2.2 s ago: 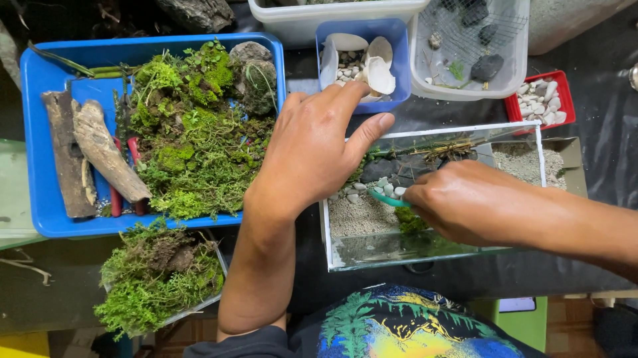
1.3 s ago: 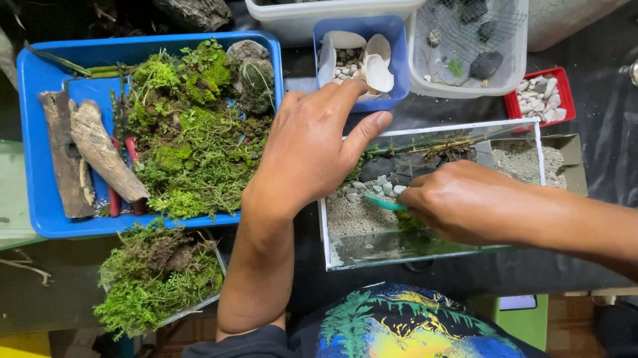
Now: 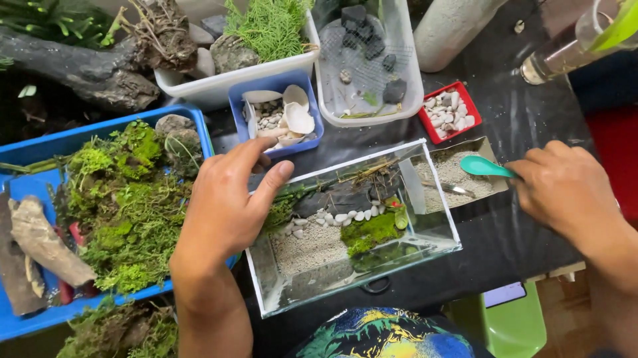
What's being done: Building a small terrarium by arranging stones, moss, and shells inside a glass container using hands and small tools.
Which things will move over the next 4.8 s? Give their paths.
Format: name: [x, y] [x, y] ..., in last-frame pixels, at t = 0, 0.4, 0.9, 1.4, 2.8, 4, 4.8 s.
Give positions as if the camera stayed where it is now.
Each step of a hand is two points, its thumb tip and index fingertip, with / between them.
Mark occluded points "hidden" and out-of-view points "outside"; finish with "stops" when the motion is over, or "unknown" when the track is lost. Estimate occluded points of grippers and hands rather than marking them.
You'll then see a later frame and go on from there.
teal plastic spoon: [490, 168] [480, 161] [478, 167] [530, 148] [321, 225] stops
left hand: [288, 167]/[278, 144] [288, 164]/[278, 142] [289, 165]/[279, 143] [286, 166]/[277, 141] [287, 163]/[269, 158] [285, 164]/[270, 157] [285, 166]/[273, 149]
right hand: [522, 176]/[516, 170] [517, 170]/[514, 180] [502, 177]/[497, 163] [542, 172]/[532, 155] [371, 217]/[369, 222] [365, 219]/[374, 221] [362, 221]/[368, 223]

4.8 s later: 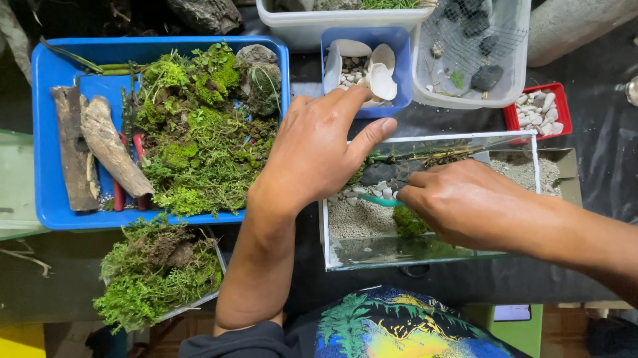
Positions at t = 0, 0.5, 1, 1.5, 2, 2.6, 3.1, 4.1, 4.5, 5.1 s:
teal plastic spoon: [384, 201] [591, 166] [564, 185] [555, 186] [600, 180] [370, 192] [363, 192] [516, 187] [570, 185] [552, 184]
left hand: [391, 125]/[372, 106] [388, 128]/[372, 97] [394, 124]/[377, 98] [393, 122]/[376, 97] [388, 123]/[372, 94] [387, 123]/[358, 115] [386, 124]/[357, 115] [388, 127]/[371, 101] stops
right hand: [426, 205]/[433, 209] [635, 200]/[631, 185] [608, 204]/[589, 189] [577, 201]/[575, 184] [630, 207]/[618, 180] [419, 188]/[425, 193] [412, 191]/[419, 197] unknown

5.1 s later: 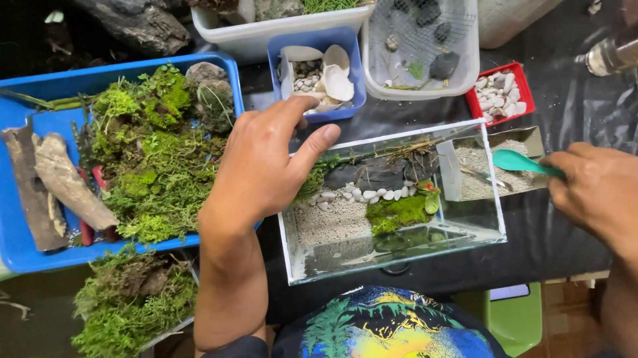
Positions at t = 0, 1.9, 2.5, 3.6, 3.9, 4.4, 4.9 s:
teal plastic spoon: [522, 163] [557, 161] [389, 207] [374, 217] [362, 214] [357, 216] [347, 214]
left hand: [333, 131]/[318, 106] [331, 130]/[317, 99] [333, 130]/[308, 126] [332, 129]/[309, 122] [331, 130]/[306, 125] [332, 130]/[309, 123] [329, 130]/[309, 121]
right hand: [551, 174]/[543, 162] [587, 183]/[577, 163] [423, 203]/[433, 205] [419, 208]/[412, 209] [392, 197]/[398, 209] [393, 202]/[381, 209] [388, 200]/[380, 209]

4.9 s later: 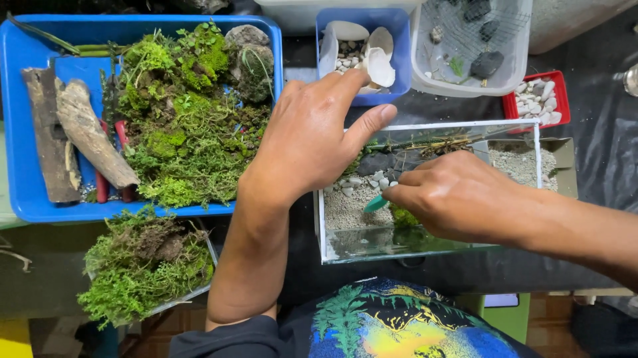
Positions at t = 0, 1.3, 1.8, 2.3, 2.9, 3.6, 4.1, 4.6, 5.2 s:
teal plastic spoon: [378, 203] [568, 168] [558, 165] [584, 171] [438, 192] [372, 209] [362, 212] [371, 215] [391, 212]
left hand: [390, 111]/[365, 100] [392, 111]/[375, 83] [392, 110]/[375, 84] [392, 109]/[374, 85] [394, 107]/[366, 97] [394, 107]/[364, 100] [392, 109]/[363, 99] [393, 107]/[368, 94] [395, 107]/[371, 91]
right hand: [422, 193]/[414, 202] [596, 174]/[587, 163] [586, 171]/[590, 163] [615, 179]/[622, 170] [488, 176]/[469, 166] [420, 202]/[408, 208] [408, 204]/[402, 208] [416, 205]/[408, 206] [436, 201]/[425, 202]

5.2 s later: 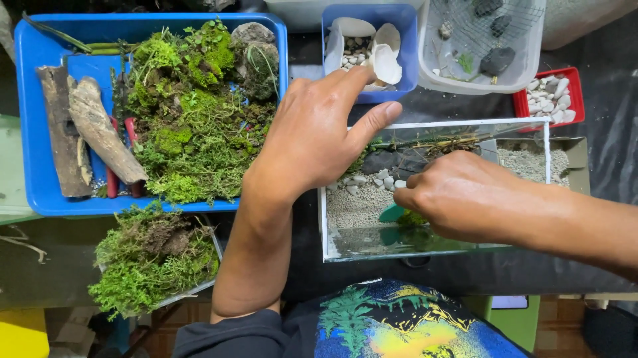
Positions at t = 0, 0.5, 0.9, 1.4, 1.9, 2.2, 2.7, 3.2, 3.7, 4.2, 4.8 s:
teal plastic spoon: [393, 213] [361, 212] [355, 213] [351, 212] [361, 200] [463, 170] [549, 168] [543, 166] [534, 162] stops
metal tweezers: [513, 180] [513, 180] [513, 180] [513, 180] [513, 180] [513, 180] [513, 180] [513, 180] [516, 174] [553, 163] [571, 161]
left hand: [394, 109]/[372, 92] [393, 109]/[372, 88] [393, 109]/[377, 77] [396, 109]/[379, 77] [396, 108]/[378, 77] [392, 108]/[377, 78] [393, 108]/[376, 82] [398, 104]/[378, 77] stops
right hand: [439, 202]/[428, 203] [418, 204]/[406, 205] [407, 204]/[393, 205] [401, 196]/[388, 197] [423, 194]/[409, 194] [528, 188]/[514, 165] [576, 176]/[575, 170] [559, 144]/[551, 142] [531, 177]/[531, 172] [545, 168]/[551, 163] [573, 164]/[571, 159]

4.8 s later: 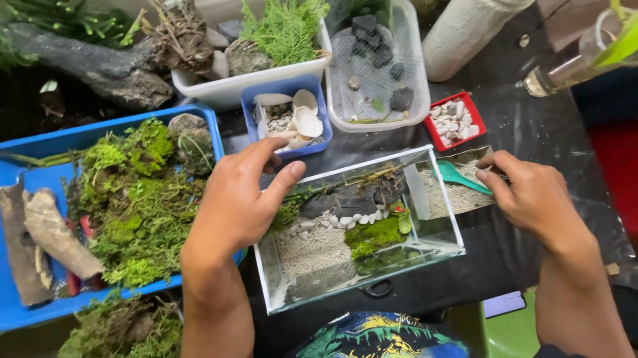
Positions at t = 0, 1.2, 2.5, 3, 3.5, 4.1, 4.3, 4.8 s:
metal tweezers: [485, 170] [481, 127] hidden hidden hidden hidden hidden [339, 223]
right hand: [484, 173]/[483, 169] [489, 128]/[491, 120] [345, 220]/[355, 217] [342, 216]/[356, 215] [353, 224]/[359, 228] [352, 220]/[359, 227] [353, 222]/[360, 228] [349, 226]/[354, 223]

